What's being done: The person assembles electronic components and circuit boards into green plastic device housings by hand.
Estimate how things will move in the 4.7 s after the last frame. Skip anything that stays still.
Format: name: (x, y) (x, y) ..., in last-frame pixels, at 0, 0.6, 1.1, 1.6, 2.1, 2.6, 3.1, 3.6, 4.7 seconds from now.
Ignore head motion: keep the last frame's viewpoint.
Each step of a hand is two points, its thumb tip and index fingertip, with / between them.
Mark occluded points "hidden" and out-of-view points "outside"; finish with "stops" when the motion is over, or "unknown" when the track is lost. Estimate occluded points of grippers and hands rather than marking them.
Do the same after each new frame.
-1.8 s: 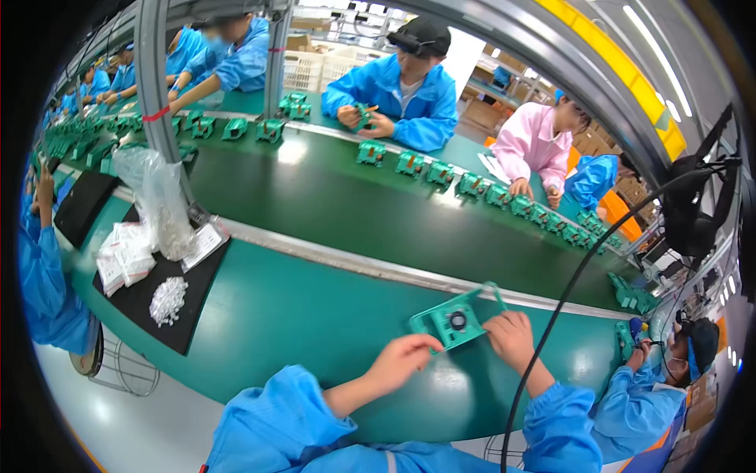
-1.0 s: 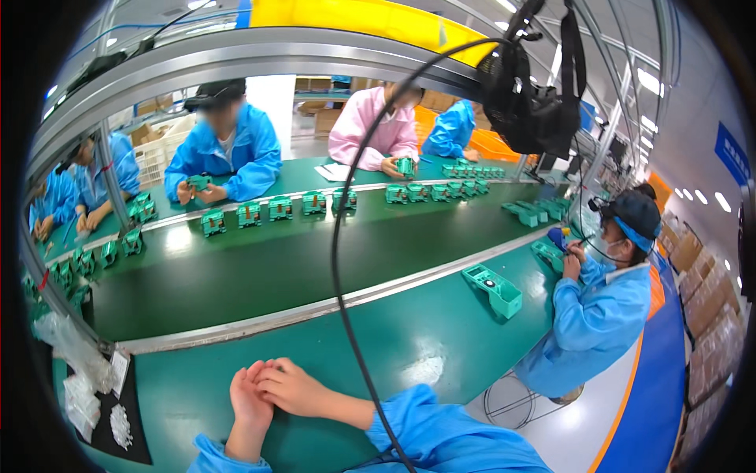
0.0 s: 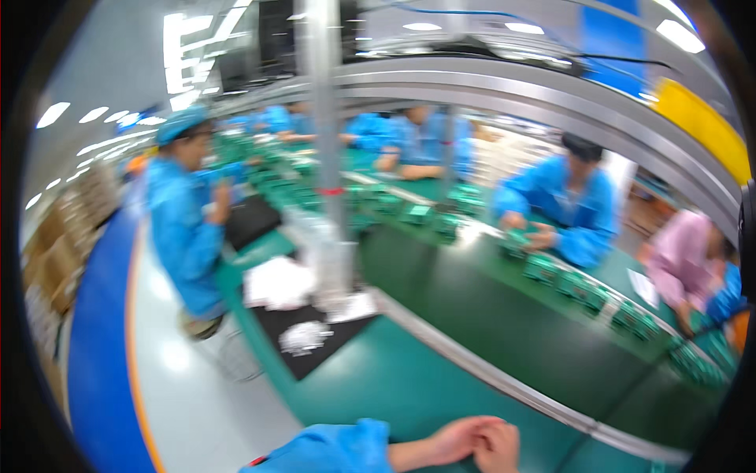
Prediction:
green plastic device housing: hidden (363, 230) (363, 230) (363, 230) (363, 230) (363, 230) (363, 230) (363, 230) (450, 269)
left hand: (487, 422)/(505, 425) (491, 447)/(492, 448) (493, 455)/(492, 455) (491, 455)/(492, 451) (491, 455)/(491, 453) (493, 439)/(490, 444) (497, 421)/(497, 427) unknown
right hand: (485, 439)/(483, 436) (501, 447)/(498, 447) (495, 466)/(497, 459) (497, 454)/(496, 451) (491, 460)/(492, 457) (496, 441)/(492, 440) (503, 419)/(501, 419) (501, 423)/(497, 421) (501, 428)/(502, 427)

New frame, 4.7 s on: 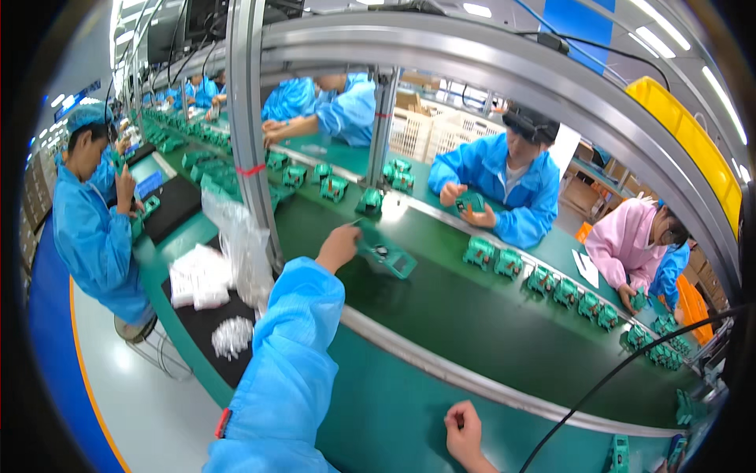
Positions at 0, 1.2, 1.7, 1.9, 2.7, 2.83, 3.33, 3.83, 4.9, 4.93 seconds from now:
green plastic device housing: (384, 251) (442, 449) (441, 449) (446, 450) (620, 454) (635, 465) hidden hidden hidden hidden
handful of small clear plastic parts: hidden hidden hidden hidden hidden hidden hidden (225, 337) (383, 336) (384, 335)
left hand: (351, 242)/(355, 239) (455, 409)/(465, 390) (455, 408)/(463, 388) (457, 410)/(464, 390) (411, 408)/(415, 388) (389, 421)/(392, 408) (232, 364)/(225, 355) (230, 346)/(226, 346) (378, 333)/(384, 331) (380, 333)/(386, 331)
right hand: (451, 415)/(453, 415) (472, 421)/(468, 414) (482, 423)/(472, 417) (494, 434)/(483, 430) (600, 464)/(613, 453) (617, 470)/(632, 458) (489, 454)/(493, 446) (312, 379)/(311, 375) (385, 334)/(387, 326) (387, 334)/(389, 326)

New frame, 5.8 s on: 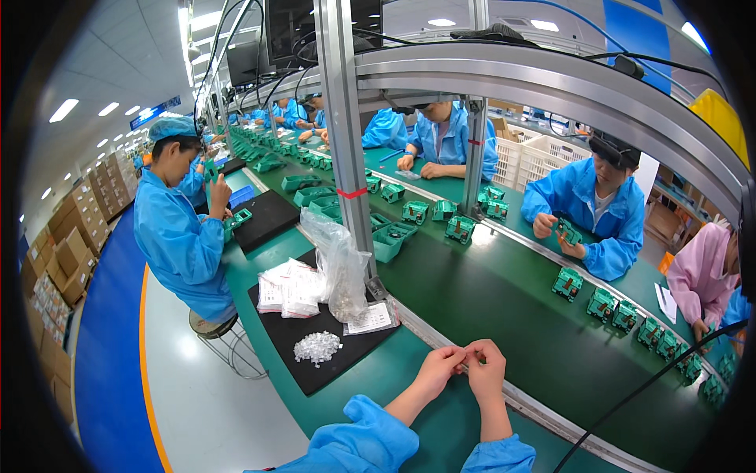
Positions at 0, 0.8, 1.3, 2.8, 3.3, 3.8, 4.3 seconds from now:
handful of small clear plastic parts: (463, 358) (463, 360) (450, 359) (286, 349) (297, 343) (307, 339) (307, 336)
left hand: (464, 351)/(470, 353) (464, 357)/(467, 362) (452, 350)/(461, 347) (281, 328)/(282, 335) (294, 336)/(285, 337) (312, 336)/(299, 336) (308, 332)/(301, 336)
right hand: (471, 351)/(472, 352) (474, 358)/(472, 356) (487, 355)/(487, 354) (484, 342)/(487, 346) stops

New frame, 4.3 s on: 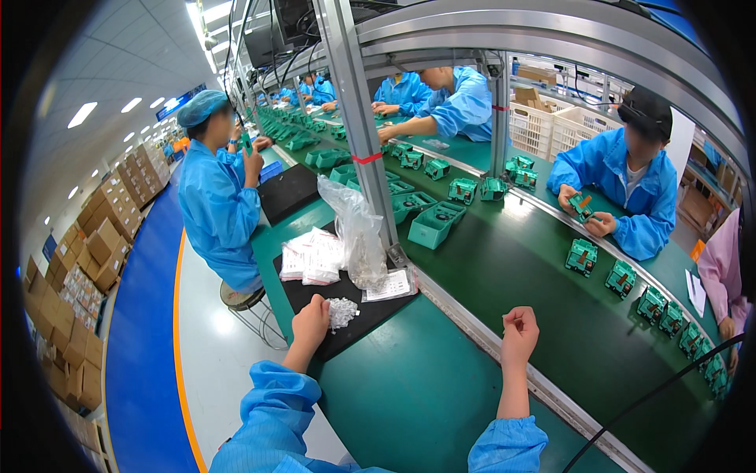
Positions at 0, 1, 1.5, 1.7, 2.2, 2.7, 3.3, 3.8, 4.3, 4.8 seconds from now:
green plastic device housing: (437, 223) (437, 223) (437, 223) (437, 223) (447, 228) (513, 323) (521, 460) (514, 458) stops
left hand: (327, 303)/(320, 307) (307, 288)/(310, 292) (407, 249)/(407, 276) (435, 224)/(440, 234) (452, 242)/(448, 234) (478, 318)/(486, 313) (509, 423)/(521, 429) stops
right hand: (507, 318)/(509, 322) (505, 316)/(507, 320) (503, 316)/(504, 319) (496, 317)/(496, 318) (490, 316)/(490, 317) (542, 332)/(555, 339) (545, 449)/(543, 446) (542, 442)/(538, 437) (537, 448)/(534, 435) (541, 451)/(534, 437)

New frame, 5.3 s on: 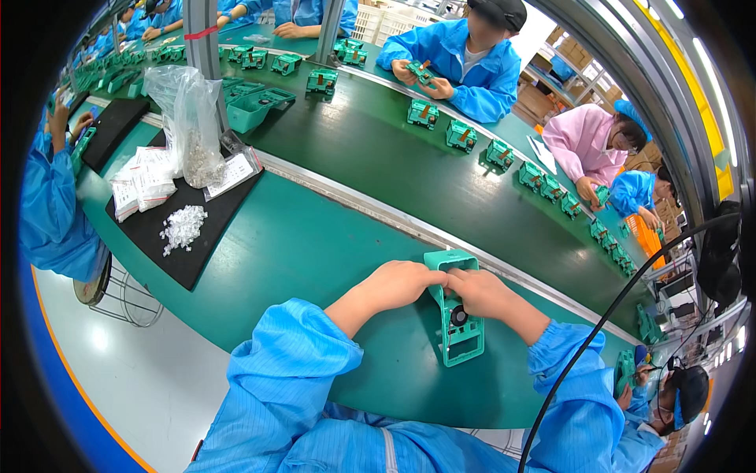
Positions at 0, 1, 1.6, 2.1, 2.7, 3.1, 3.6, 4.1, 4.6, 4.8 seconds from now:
green plastic device housing: (456, 310) (460, 316) (583, 361) (599, 361) (599, 361) (599, 361) (599, 361) (599, 361) hidden hidden
handful of small clear plastic parts: hidden hidden (364, 258) (376, 270) (381, 269) (383, 269) (387, 266) hidden hidden hidden
left hand: (425, 282)/(442, 286) (379, 223)/(389, 220) (360, 227)/(380, 231) (370, 234)/(405, 234) (371, 236)/(403, 235) (378, 241)/(401, 240) (387, 254)/(395, 256) (389, 257)/(394, 263) (354, 233)/(361, 233) (316, 164)/(321, 162)
right hand: (464, 299)/(448, 289) (491, 279)/(484, 257) (585, 378)/(592, 377) (451, 301)/(454, 292) (398, 261)/(397, 259) (399, 260)/(405, 260) (398, 254)/(406, 256) (402, 260)/(402, 259) (414, 245)/(423, 254) (405, 243)/(412, 251)

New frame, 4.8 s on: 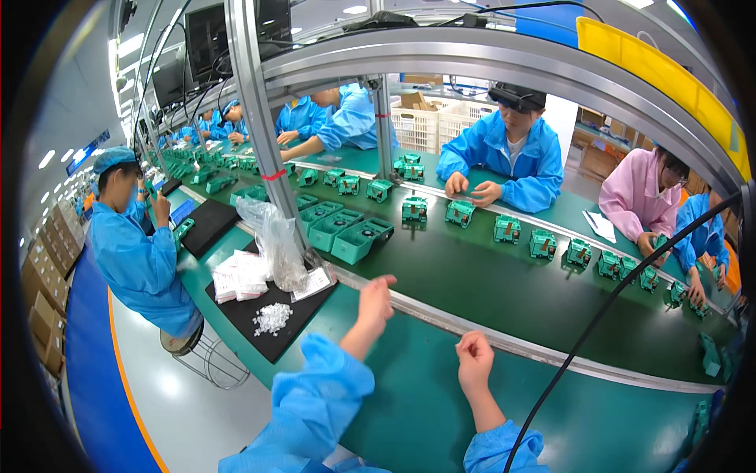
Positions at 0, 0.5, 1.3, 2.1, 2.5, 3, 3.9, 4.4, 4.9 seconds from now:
green plastic device housing: (360, 239) (396, 245) (478, 418) (472, 418) (472, 418) (470, 419) (459, 421) (555, 401) (657, 426)
left hand: (378, 279)/(384, 277) (376, 261)/(375, 261) (464, 395)/(469, 394) (465, 394)/(470, 392) (468, 395)/(471, 394) (469, 394)/(473, 393) (465, 394)/(472, 393) (428, 338)/(436, 343) (421, 345)/(427, 345)
right hand: (456, 343)/(461, 350) (453, 344)/(459, 349) (499, 398)/(494, 388) (500, 404)/(485, 391) (503, 399)/(492, 391) (508, 398)/(500, 394) (502, 374)/(492, 358) (604, 398)/(613, 378) (665, 439)/(654, 453)

